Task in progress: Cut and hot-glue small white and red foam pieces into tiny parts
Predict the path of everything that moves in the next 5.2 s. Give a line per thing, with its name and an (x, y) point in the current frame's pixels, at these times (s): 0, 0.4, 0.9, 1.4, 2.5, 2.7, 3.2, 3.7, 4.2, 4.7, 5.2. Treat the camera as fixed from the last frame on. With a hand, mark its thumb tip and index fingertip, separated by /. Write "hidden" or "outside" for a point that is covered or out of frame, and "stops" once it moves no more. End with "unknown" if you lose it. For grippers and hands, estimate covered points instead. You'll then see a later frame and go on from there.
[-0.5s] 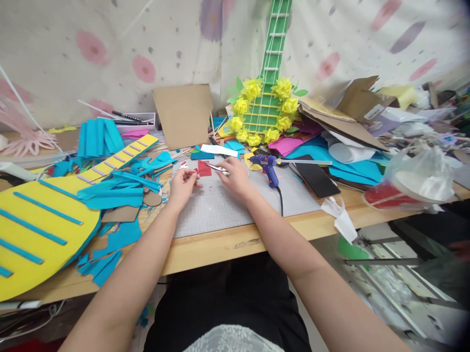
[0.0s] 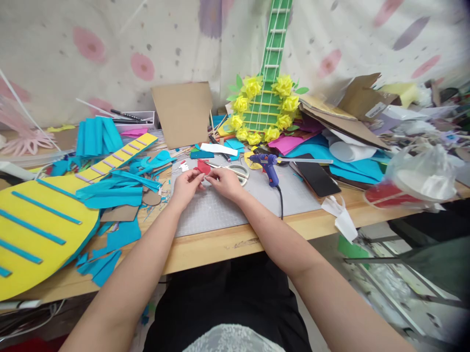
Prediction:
blue hot glue gun: (268, 164) (268, 164) (268, 164) (268, 164) (268, 164) (268, 164) (268, 164) (267, 160) (266, 160) (246, 141) (219, 165)
small white foam piece: (203, 176) (201, 174) (198, 171) (199, 172) (197, 174) (197, 174) (201, 176) (196, 173) (196, 172) (193, 169) (192, 168)
left hand: (207, 175)/(203, 175) (190, 167)/(191, 177) (200, 168)/(199, 173) (203, 172)/(200, 175) (187, 162)/(189, 174) (194, 165)/(190, 170) (200, 170)/(190, 170) (196, 169)/(186, 170) (196, 171)/(183, 171) (191, 168)/(179, 168) (187, 168)/(176, 167)
right hand: (207, 177)/(208, 180) (205, 177)/(207, 182) (205, 178)/(208, 182) (207, 180)/(211, 183) (207, 179)/(211, 182) (207, 179)/(211, 183) (207, 180)/(209, 181) (265, 175)/(266, 177) (258, 166)/(265, 166) (234, 146)/(236, 156) (211, 171)/(217, 180)

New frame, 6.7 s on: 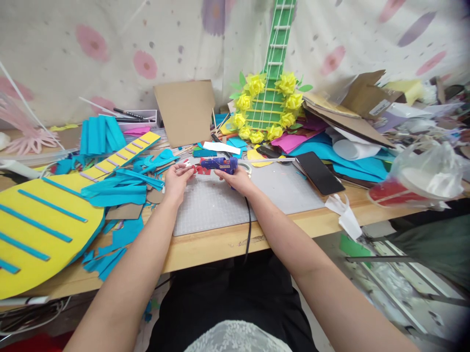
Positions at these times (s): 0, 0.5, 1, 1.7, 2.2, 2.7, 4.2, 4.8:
blue hot glue gun: (222, 164) (222, 165) (248, 149) (261, 156) (261, 156) (272, 156) (274, 160) (274, 160)
left hand: (195, 168)/(185, 166) (196, 169)/(186, 167) (194, 168)/(184, 166) (199, 170)/(189, 167) (199, 171)/(192, 167) (199, 170)/(191, 168) (205, 169)/(201, 169) (205, 168)/(201, 171)
right hand: (214, 171)/(217, 174) (214, 171)/(218, 175) (237, 153)/(240, 158) (255, 166)/(267, 160) (254, 162)/(260, 162) (265, 163)/(270, 165) (205, 164)/(211, 170) (202, 167)/(208, 173)

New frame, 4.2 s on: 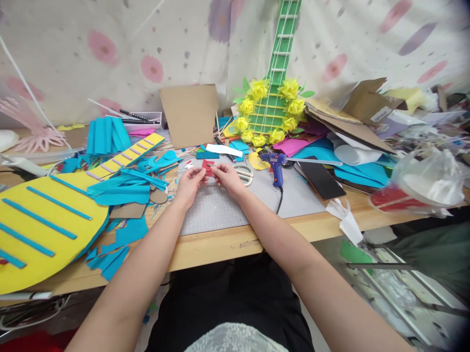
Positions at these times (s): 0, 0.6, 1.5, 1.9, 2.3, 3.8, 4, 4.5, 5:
small white foam piece: (206, 172) (207, 171) (204, 173) (207, 173) (184, 166) (188, 173) stops
left hand: (208, 170)/(204, 170) (208, 170)/(204, 173) (207, 170)/(203, 173) (210, 171)/(205, 175) (181, 157)/(177, 162) (190, 170)/(186, 167) (190, 173)/(187, 170) (185, 172)/(182, 174) (185, 167)/(180, 169)
right hand: (208, 166)/(214, 172) (205, 169)/(210, 175) (215, 162)/(221, 171) (209, 169)/(214, 171) (219, 166)/(219, 168) (221, 167)/(227, 167) (222, 168)/(225, 168) (222, 170)/(222, 170) (227, 162)/(230, 164)

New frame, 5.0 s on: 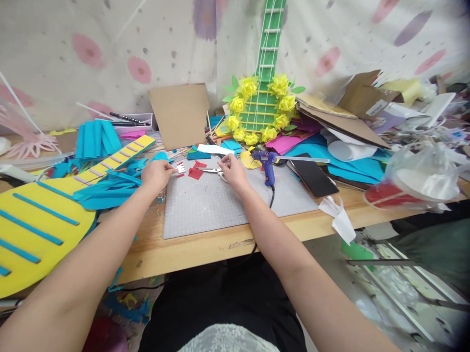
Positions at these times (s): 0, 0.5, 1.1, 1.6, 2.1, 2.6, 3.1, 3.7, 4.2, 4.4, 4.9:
white-handled scissors: (221, 172) (222, 172) (226, 164) (231, 167) (230, 160) (230, 153) (235, 154) (231, 159) stops
red foam square: (197, 171) (197, 171) (197, 171) (197, 171) (197, 171) (197, 171) (197, 171) (195, 171) (202, 173) (209, 179) (204, 176)
small white foam strip: hidden hidden hidden hidden hidden hidden hidden (179, 167) (186, 170) (188, 178) (190, 174)
left hand: (176, 169)/(171, 171) (170, 170)/(168, 171) (173, 170)/(174, 171) (178, 171)/(180, 170) (175, 168)/(179, 167) (174, 170)/(178, 170) (171, 191)/(175, 187) (180, 166)/(184, 167) (192, 172)/(191, 167) (191, 180)/(189, 174) (196, 175)/(194, 176)
right hand: (218, 163)/(220, 164) (234, 172)/(229, 168) (235, 172)/(234, 164) (234, 169)/(237, 166) (234, 169)/(234, 168) (227, 172)/(225, 170) (227, 174)/(225, 172) (202, 172)/(195, 167) (204, 170)/(206, 172) (209, 178)/(210, 179) (209, 172)/(209, 164)

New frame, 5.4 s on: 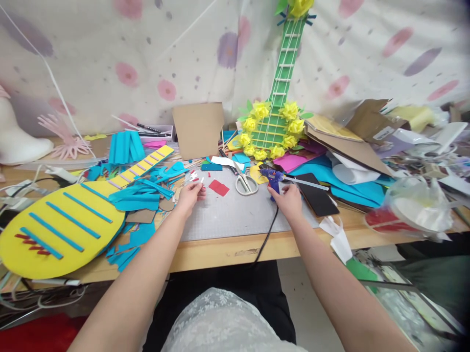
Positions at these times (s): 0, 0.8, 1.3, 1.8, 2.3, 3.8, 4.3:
white-handled scissors: (242, 179) (242, 179) (242, 179) (242, 179) (240, 177) (226, 185) (225, 184)
blue hot glue gun: (273, 177) (240, 174) (274, 170) (275, 177) stops
left hand: (203, 183)/(203, 185) (204, 186)/(207, 187) (205, 184)/(206, 187) (200, 178)/(200, 183) (207, 181)/(208, 183) (209, 176)/(209, 178) (208, 176)/(209, 178)
right hand: (269, 188)/(280, 189) (232, 179)/(236, 183) (264, 173)/(268, 176) (266, 187)/(276, 186) (242, 180)/(247, 181) (219, 188)/(229, 183) (219, 190)/(227, 184)

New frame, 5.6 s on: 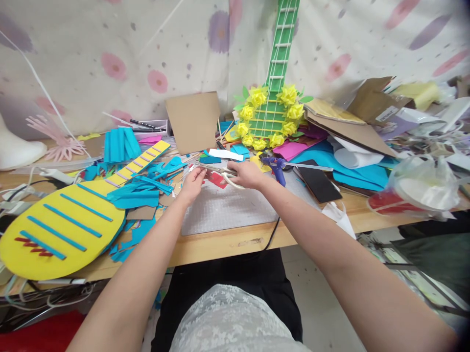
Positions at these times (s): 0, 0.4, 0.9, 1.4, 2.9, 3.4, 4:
white-handled scissors: (225, 174) (228, 172) (225, 174) (226, 173) (245, 172) stops
right hand: (224, 178)/(230, 173) (221, 180)/(230, 172) (220, 181)/(228, 173) (222, 177)/(230, 172) (212, 180)/(211, 167) (215, 178)/(214, 171) (247, 174)/(249, 175)

